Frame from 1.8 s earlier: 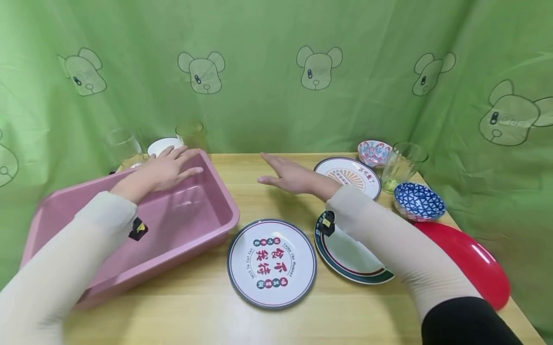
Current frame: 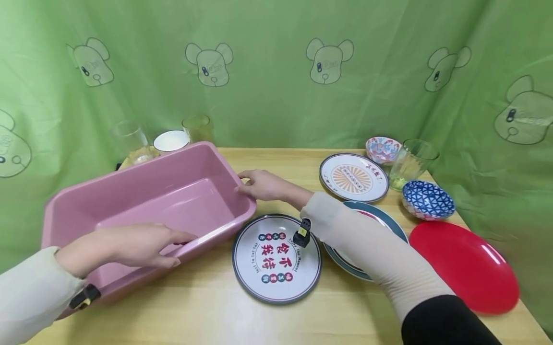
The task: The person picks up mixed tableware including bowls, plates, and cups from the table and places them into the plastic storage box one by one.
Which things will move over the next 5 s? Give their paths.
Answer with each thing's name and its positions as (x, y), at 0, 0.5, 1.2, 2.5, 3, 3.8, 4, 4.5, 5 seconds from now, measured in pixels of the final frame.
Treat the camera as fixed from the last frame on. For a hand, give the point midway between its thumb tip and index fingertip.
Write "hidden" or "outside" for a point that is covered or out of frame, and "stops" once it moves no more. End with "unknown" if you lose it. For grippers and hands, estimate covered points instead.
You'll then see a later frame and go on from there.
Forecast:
pink plastic storage box: (151, 217) (174, 202) (193, 197) (208, 190) (219, 185) (236, 181) (240, 180) (250, 178) (260, 176)
left hand: (206, 248) (206, 239) (184, 213) (146, 196) (158, 188) (177, 177) (182, 176) (195, 171) (205, 168)
right hand: (249, 183) (265, 175) (280, 165) (288, 155) (299, 155) (315, 157) (319, 157) (330, 158) (340, 160)

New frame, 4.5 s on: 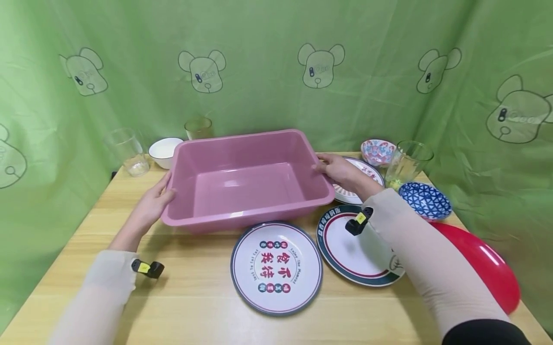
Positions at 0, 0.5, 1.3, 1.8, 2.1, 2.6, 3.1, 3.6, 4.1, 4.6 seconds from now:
pink plastic storage box: (245, 183) (255, 181) (262, 183) stops
left hand: (188, 177) (199, 174) (206, 173) (205, 171) (203, 173) (196, 179) (229, 211) (248, 235) (257, 236) (265, 242)
right hand: (325, 161) (335, 163) (344, 169) (344, 172) (346, 175) (351, 176) (348, 175) (343, 163) stops

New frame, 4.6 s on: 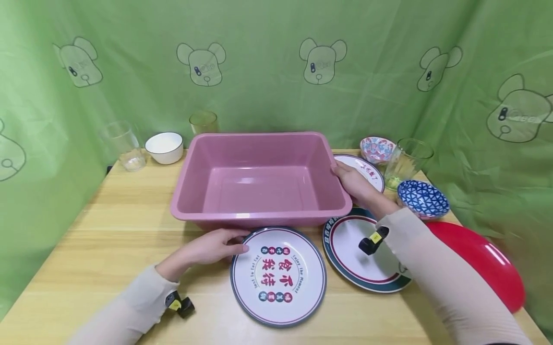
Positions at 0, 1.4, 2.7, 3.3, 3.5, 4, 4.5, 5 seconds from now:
white plate with red Chinese characters: (278, 277) (271, 278) (254, 242) (249, 206) (247, 195) (244, 169) (243, 145) (242, 129)
left hand: (264, 239) (260, 237) (236, 207) (223, 176) (221, 168) (218, 146) (215, 130) (217, 121)

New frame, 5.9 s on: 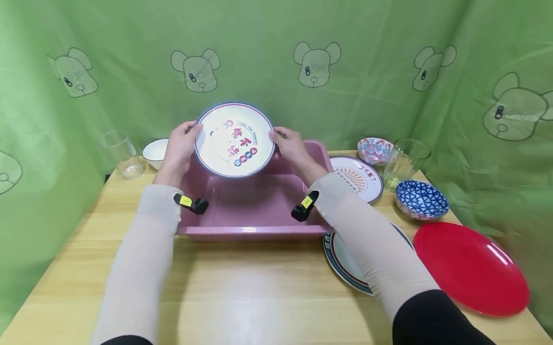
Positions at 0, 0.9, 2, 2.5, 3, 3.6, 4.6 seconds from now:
white plate with red Chinese characters: (234, 139) (231, 162) (236, 184) (236, 189) (236, 194) (236, 196) (235, 198)
left hand: (216, 124) (215, 143) (223, 155) (224, 163) (227, 169) (225, 176) (226, 181)
right hand: (284, 131) (277, 150) (284, 179) (284, 184) (285, 187) (284, 190) (280, 191)

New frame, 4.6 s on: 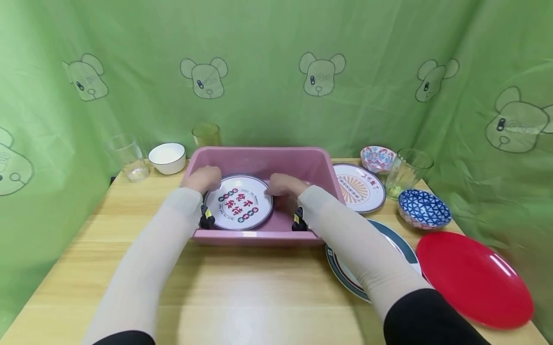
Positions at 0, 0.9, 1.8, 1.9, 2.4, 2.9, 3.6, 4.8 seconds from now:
left hand: (231, 185) (229, 169) (203, 167) (203, 170) (204, 176) stops
right hand: (283, 196) (284, 173) (325, 153) (332, 154) (357, 170) (367, 183) (377, 208) (384, 228)

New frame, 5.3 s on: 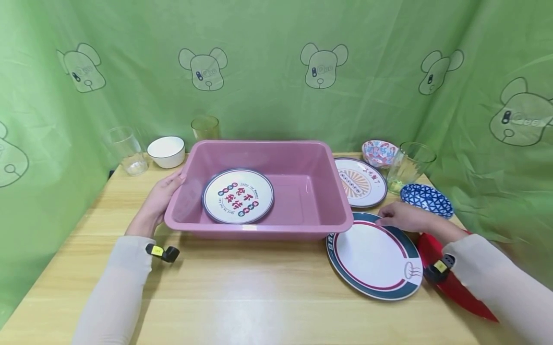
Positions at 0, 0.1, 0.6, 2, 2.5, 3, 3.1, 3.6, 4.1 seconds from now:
white plate with teal rim and red ring: (375, 255) (375, 255) (378, 252) (399, 219) (401, 192) (397, 166) (396, 162) (379, 155) hidden
right hand: (388, 224) (389, 224) (400, 221) (432, 189) (439, 166) (440, 145) (440, 143) (423, 137) unknown

